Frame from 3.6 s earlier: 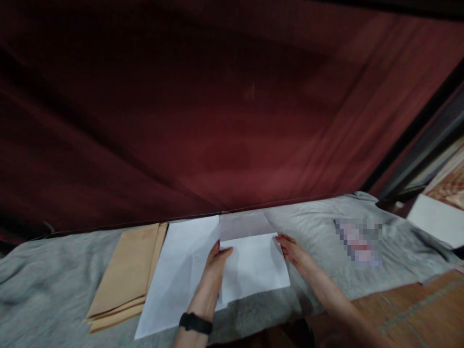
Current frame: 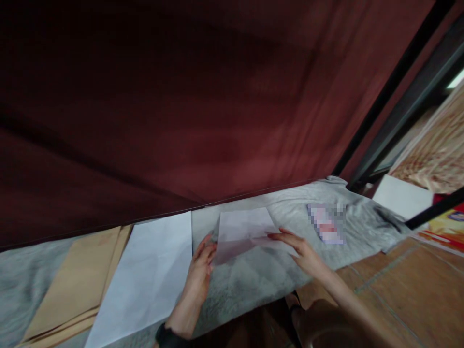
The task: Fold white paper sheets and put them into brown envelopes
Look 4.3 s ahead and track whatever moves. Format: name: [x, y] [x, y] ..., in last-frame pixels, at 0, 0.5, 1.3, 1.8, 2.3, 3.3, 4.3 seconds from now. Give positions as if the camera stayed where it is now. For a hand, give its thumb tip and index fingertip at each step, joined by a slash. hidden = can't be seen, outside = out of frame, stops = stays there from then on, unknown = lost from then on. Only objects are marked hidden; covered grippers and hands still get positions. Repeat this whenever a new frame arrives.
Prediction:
white paper sheet: [246, 235] [267, 197] [246, 244] [244, 254] [244, 255] [243, 256] [237, 234]
left hand: [214, 245]/[211, 236] [208, 233]/[203, 216] [222, 249]/[224, 247] [224, 267]/[222, 256] unknown
right hand: [280, 250]/[270, 240] [295, 204]/[288, 204] [265, 208]/[264, 208] [240, 269]/[231, 252] [278, 249]/[266, 233] [271, 269]/[259, 267] [262, 239]/[265, 245]

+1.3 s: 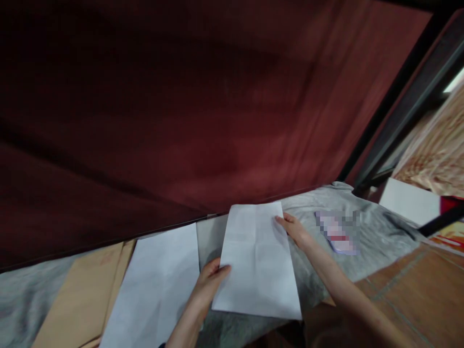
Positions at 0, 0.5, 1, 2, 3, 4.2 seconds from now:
white paper sheet: [256, 258] [254, 269] [254, 270] [253, 272] [245, 247] [244, 248]
left hand: [232, 265]/[233, 262] [234, 285]/[231, 272] unknown
right hand: [274, 218]/[272, 218] [251, 286]/[241, 268] [289, 262]/[276, 245] [284, 285]/[272, 284] [271, 251]/[275, 258] [269, 242]/[273, 248]

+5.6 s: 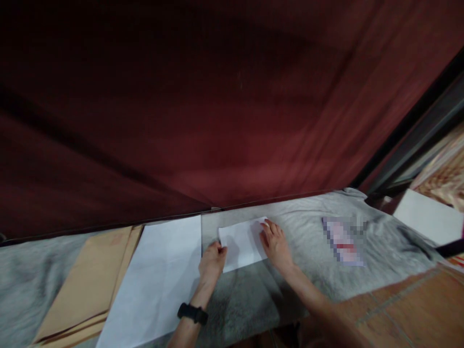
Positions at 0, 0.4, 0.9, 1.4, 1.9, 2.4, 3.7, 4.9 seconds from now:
left hand: [223, 249]/[223, 253] [223, 249]/[223, 251] [222, 248]/[218, 242] [249, 254]/[254, 236] [241, 252]/[239, 235] [233, 253]/[226, 238] [257, 262]/[254, 244] [252, 270]/[254, 252]
right hand: [263, 234]/[260, 225] [249, 247]/[247, 234] [251, 248]/[249, 235] [243, 240]/[238, 230] [250, 241]/[249, 227] [268, 234]/[271, 222] [265, 235]/[267, 223] [269, 235]/[267, 234]

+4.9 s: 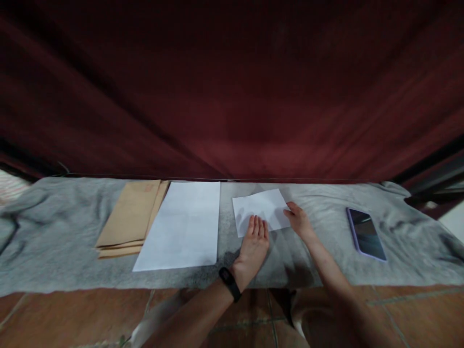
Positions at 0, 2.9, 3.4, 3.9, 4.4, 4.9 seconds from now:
white paper sheet: [261, 212] [255, 222] [257, 224] [257, 224] [257, 222] [257, 217]
right hand: [285, 211]/[282, 210] [277, 238]/[266, 226] [284, 245]/[265, 234] [280, 243]/[267, 236] [277, 244]/[268, 239] [274, 227]/[279, 236]

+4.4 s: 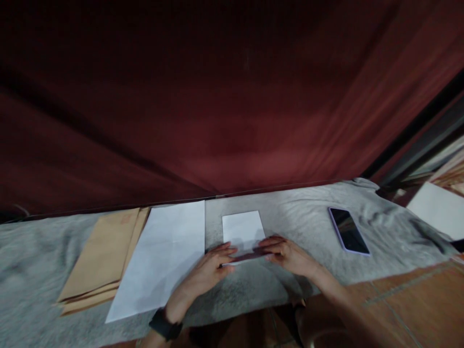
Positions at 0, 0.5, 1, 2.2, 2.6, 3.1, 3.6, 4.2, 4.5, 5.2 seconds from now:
white paper sheet: [244, 238] [244, 233] [243, 232] [243, 228] [237, 219] [253, 228] [248, 238] stops
left hand: [233, 268]/[240, 261] [231, 245]/[230, 254] [227, 240]/[227, 243] [231, 226]/[232, 229] [222, 219]/[222, 217] [239, 231]/[234, 222] unknown
right hand: [266, 258]/[257, 254] [263, 240]/[268, 249] [261, 234]/[262, 237] [258, 221]/[260, 228] [258, 221]/[257, 224] [266, 217]/[267, 223] [240, 246]/[234, 233] [256, 229]/[252, 216] [256, 228]/[253, 215] [246, 236]/[243, 222]

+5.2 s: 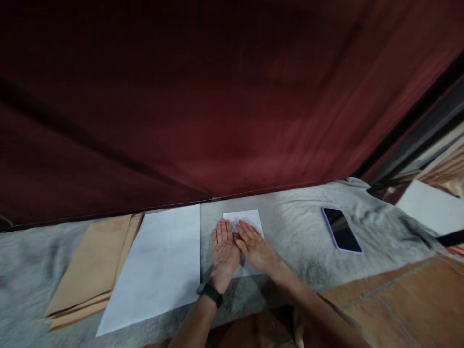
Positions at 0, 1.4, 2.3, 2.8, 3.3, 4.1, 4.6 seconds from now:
white paper sheet: [244, 242] [250, 219] [248, 258] [250, 251] [251, 256] [250, 256] [249, 243]
left hand: [232, 239]/[227, 224] [225, 228]/[217, 211] [224, 289]/[247, 267] [240, 285]/[252, 267] [257, 260]/[261, 243] [226, 266]/[245, 254] [235, 263]/[238, 264]
right hand: [241, 239]/[238, 226] [267, 215]/[264, 215] [268, 282]/[244, 264] [275, 280]/[251, 265] [274, 293]/[249, 270] [274, 284]/[259, 273] [269, 254]/[274, 265]

